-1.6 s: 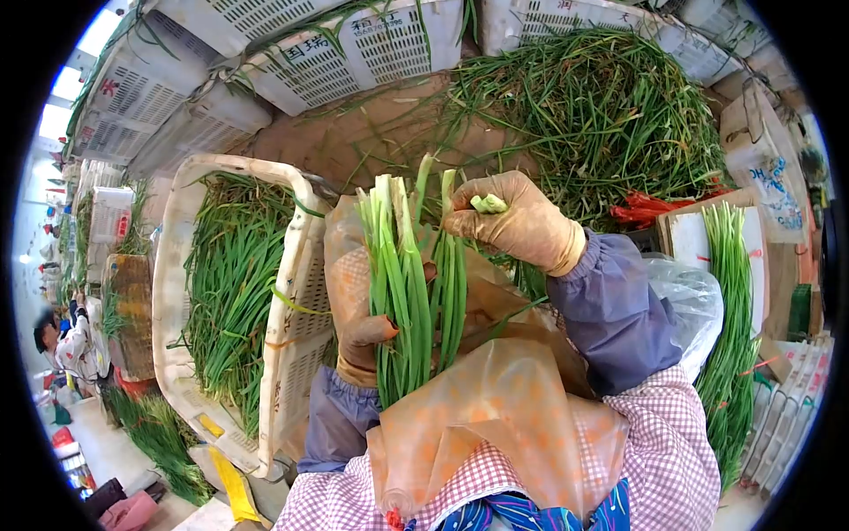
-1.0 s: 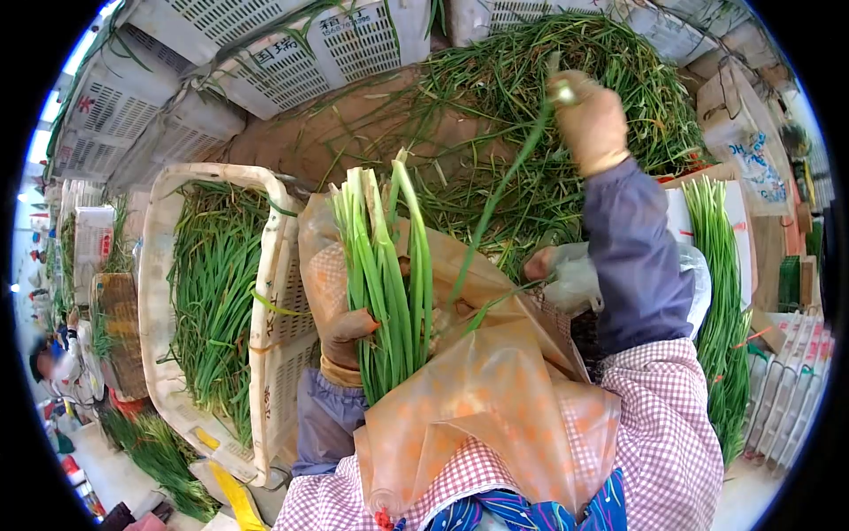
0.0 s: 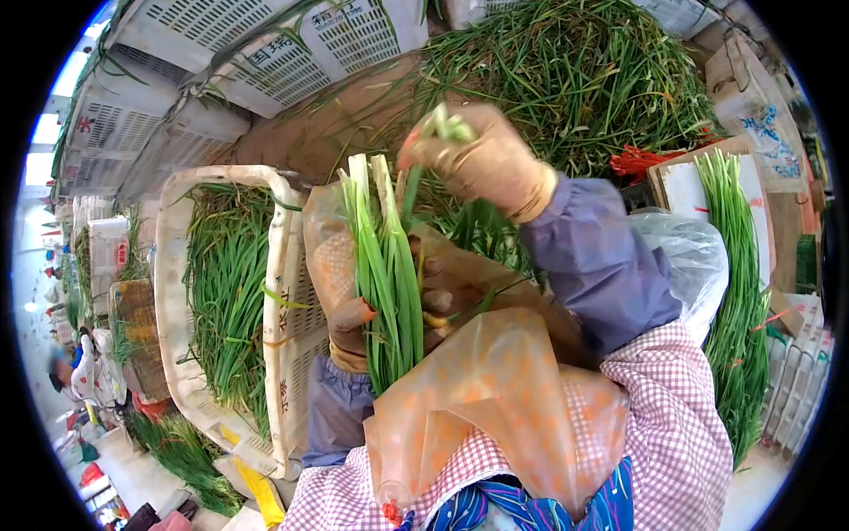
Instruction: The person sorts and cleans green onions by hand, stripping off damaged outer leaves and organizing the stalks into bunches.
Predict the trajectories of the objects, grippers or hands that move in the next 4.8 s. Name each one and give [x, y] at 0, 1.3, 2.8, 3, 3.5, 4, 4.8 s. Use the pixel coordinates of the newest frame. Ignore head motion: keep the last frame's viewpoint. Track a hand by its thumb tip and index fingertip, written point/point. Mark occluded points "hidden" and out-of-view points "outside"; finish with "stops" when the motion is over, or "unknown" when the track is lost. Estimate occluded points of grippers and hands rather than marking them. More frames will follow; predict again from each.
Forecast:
bunch of untrimmed green onions: [389, 276] [406, 275] [387, 273] [401, 263] [372, 276] [379, 273] [388, 263]
bunch of cleaned green onions: [478, 206] [518, 227] [626, 149] [556, 186] [582, 138] [492, 204] [477, 211]
left hand: [361, 309]/[412, 243] [417, 273]/[433, 245] [398, 254]/[407, 225] [416, 251]/[413, 221] [373, 243]/[376, 212] [389, 249]/[393, 223] [401, 237]/[411, 204]
right hand: [410, 155]/[406, 156] [469, 191]/[454, 186] [640, 44]/[643, 50] [509, 102]/[508, 93] [639, 35]/[618, 36] [441, 133]/[452, 139] [429, 158]/[419, 156]

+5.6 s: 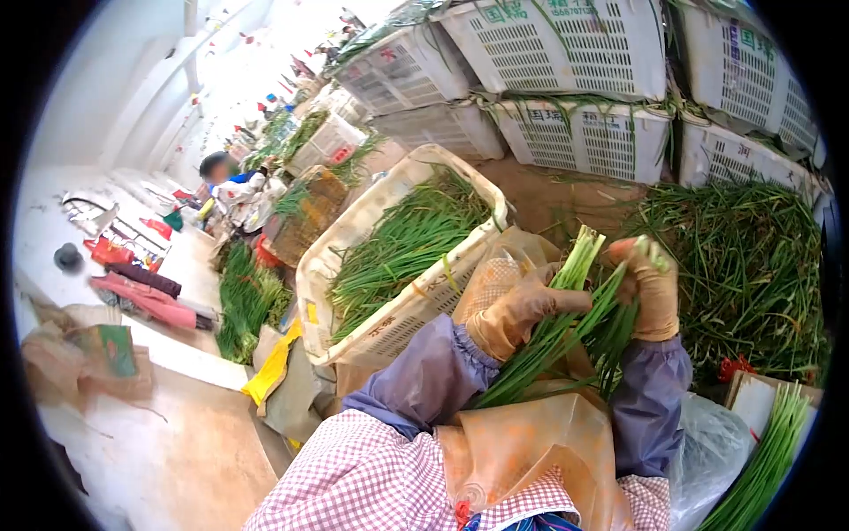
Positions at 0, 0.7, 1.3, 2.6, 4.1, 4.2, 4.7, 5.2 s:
bunch of untrimmed green onions: [547, 325] [549, 321] [519, 284] [509, 286] [494, 302] [493, 300] [502, 296] [500, 292]
bunch of cleaned green onions: [618, 319] [617, 335] [590, 296] [569, 308] [541, 311] [545, 311] [630, 308] [607, 287]
left hand: [587, 298]/[591, 284] [573, 294]/[589, 272] [541, 261]/[549, 250] [530, 267]/[535, 254] [524, 280]/[538, 278] [518, 276]/[533, 275] [521, 286]/[526, 280] [523, 262]/[536, 266]
right hand: [628, 248]/[617, 252] [606, 275]/[602, 258] [579, 250]/[583, 255] [545, 277]/[546, 274] [528, 277]/[535, 282] [534, 273]/[540, 277] [650, 235]/[651, 237] [641, 224]/[629, 228]

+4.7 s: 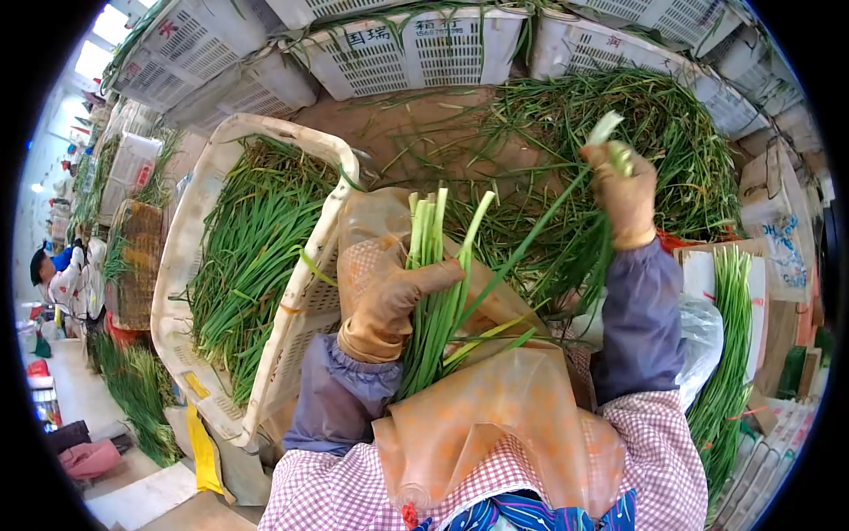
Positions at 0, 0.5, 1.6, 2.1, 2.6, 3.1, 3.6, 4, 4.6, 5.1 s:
bunch of untrimmed green onions: [432, 295] [428, 291] [446, 278] [456, 280] [454, 283] [452, 260] [455, 270] [462, 281] [450, 280] [470, 280]
bunch of cleaned green onions: [586, 242] [559, 229] [535, 267] [547, 265] [599, 233] [640, 218] [530, 261] [545, 250] [570, 243] [537, 253]
left hand: [457, 272]/[452, 257] [448, 239]/[457, 233] [483, 240]/[468, 212] [496, 238]/[486, 221] [499, 250]/[487, 237] [470, 190]/[472, 178] [469, 218]/[478, 211] [487, 246]/[492, 238] [475, 251]/[466, 241] [498, 249]/[491, 232]
right hand: [590, 152]/[587, 154] [584, 144]/[570, 151] [496, 202]/[497, 207] [519, 199]/[511, 208] [638, 133]/[623, 136] [682, 130]/[671, 131] [488, 207]/[486, 204] [520, 187]/[513, 191] [579, 170]/[572, 170] [513, 184]/[506, 185]

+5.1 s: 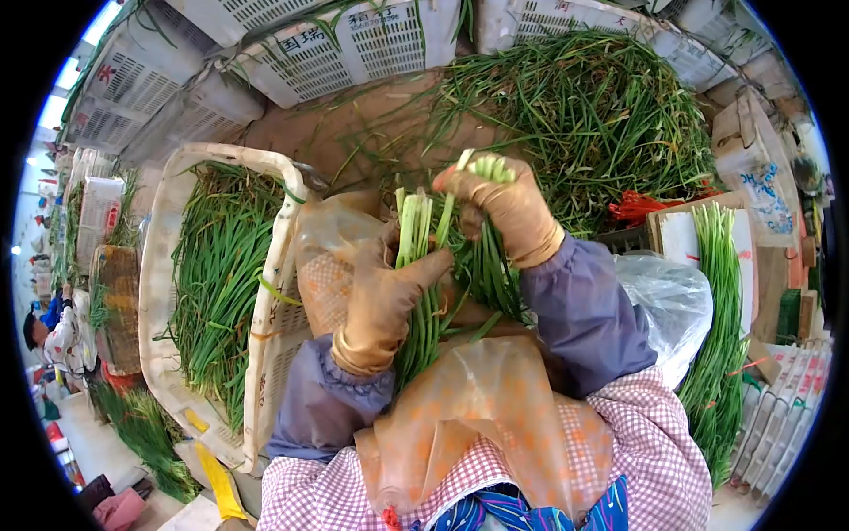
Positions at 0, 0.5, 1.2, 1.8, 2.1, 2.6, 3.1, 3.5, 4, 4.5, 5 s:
bunch of untrimmed green onions: [419, 289] [405, 291] [384, 290] [387, 290] [392, 289] [398, 289] [416, 283] [416, 286] [360, 287] [454, 235] [390, 251]
bunch of cleaned green onions: [488, 250] [496, 265] [572, 200] [517, 239] [540, 230] [506, 258] [512, 277] [500, 256] [527, 235] [521, 244] [535, 227]
left hand: [444, 252]/[436, 233] [408, 257]/[418, 240] [358, 243]/[377, 226] [401, 268]/[390, 223] [417, 269]/[395, 222] [426, 262]/[419, 241] [439, 251]/[431, 222] [456, 258]/[449, 218] [395, 266]/[384, 266] [497, 214]/[500, 189] [434, 234]/[425, 236]
right hand: [450, 179]/[444, 181] [430, 220]/[436, 209] [565, 121]/[574, 101] [484, 164]/[490, 160] [495, 173]/[500, 155] [475, 205]/[464, 203] [463, 242]/[466, 241] [465, 187]/[463, 191] [545, 144]/[540, 149] [512, 158]/[508, 165] [561, 141]/[554, 150]

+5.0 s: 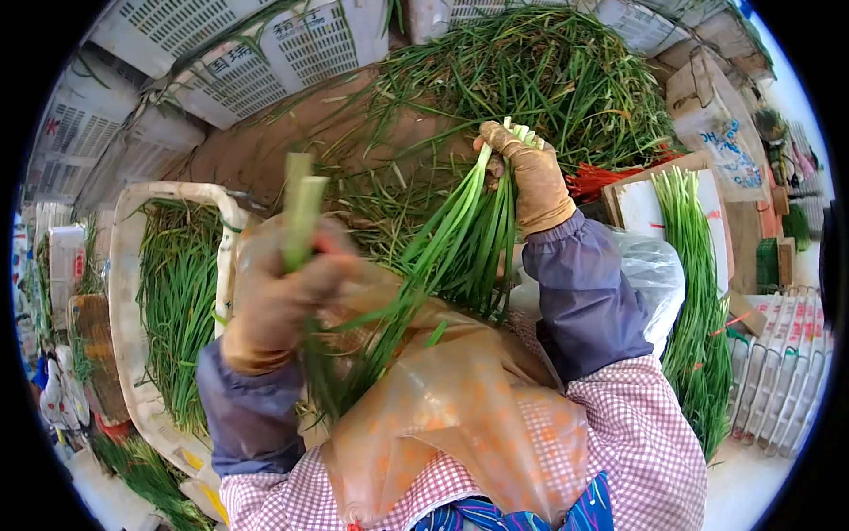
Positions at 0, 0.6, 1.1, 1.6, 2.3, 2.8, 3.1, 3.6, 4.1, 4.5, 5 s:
bunch of untrimmed green onions: [305, 285] [322, 294] [378, 264] [386, 246] [343, 277] [309, 293] [300, 298] [299, 305] [274, 304] [320, 295] hidden
bunch of cleaned green onions: [471, 226] [518, 176] [471, 240] [479, 258] [432, 262] [401, 253] [387, 258] [412, 262] [438, 270] [395, 271] [551, 120]
left hand: [348, 260]/[340, 263] [317, 239]/[331, 218] [443, 218]/[440, 200] [409, 206]/[407, 189] [358, 231]/[358, 207] [308, 232]/[311, 225] [308, 248]/[305, 234] [295, 260]/[300, 233] [260, 234]/[266, 225] [314, 247]/[334, 247] [400, 336]/[397, 300]
right hand: [489, 128]/[483, 139] [536, 89]/[524, 87] [465, 143]/[459, 142] [439, 176]/[436, 159] [368, 205]/[363, 193] [351, 195]/[355, 187] [339, 198]/[345, 193] [356, 204]/[347, 178] [433, 189]/[432, 198] [323, 203]/[323, 200] [627, 23]/[614, 18]

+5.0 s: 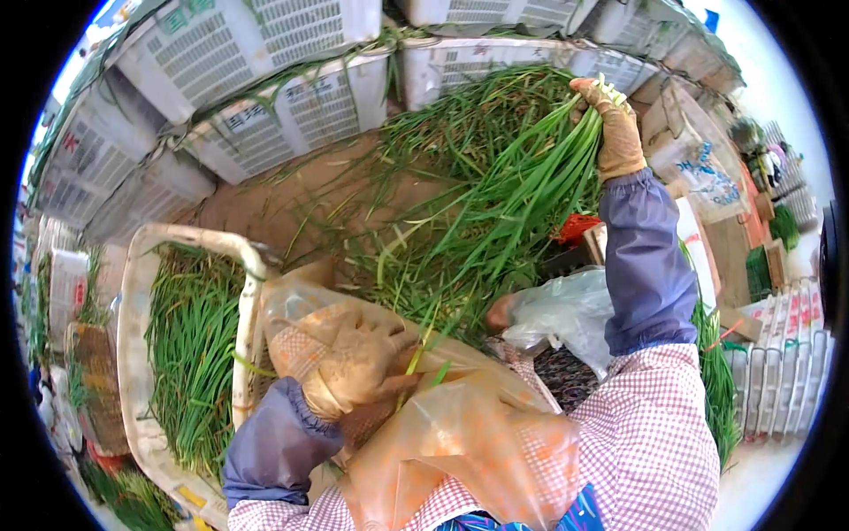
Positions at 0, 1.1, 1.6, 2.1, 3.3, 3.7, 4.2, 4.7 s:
bunch of cleaned green onions: [531, 179] [557, 203] [530, 232] [465, 258] [617, 261] [668, 259] [659, 274] [660, 263]
single yellowish onion leaf: hidden hidden hidden hidden hidden hidden [685, 325] [738, 268]
left hand: [414, 368]/[410, 338] [346, 257]/[346, 251] [487, 155]/[482, 126] [491, 265]/[495, 230] [635, 210]/[612, 186] [674, 256]/[678, 231] [660, 283]/[662, 274] [671, 286]/[678, 269]
right hand: [587, 86]/[577, 83] [657, 127]/[648, 127] [619, 143]/[593, 161] [515, 93]/[491, 86] [605, 291]/[610, 253] [703, 342]/[700, 335] [683, 340]/[688, 333] [744, 283]/[735, 272]

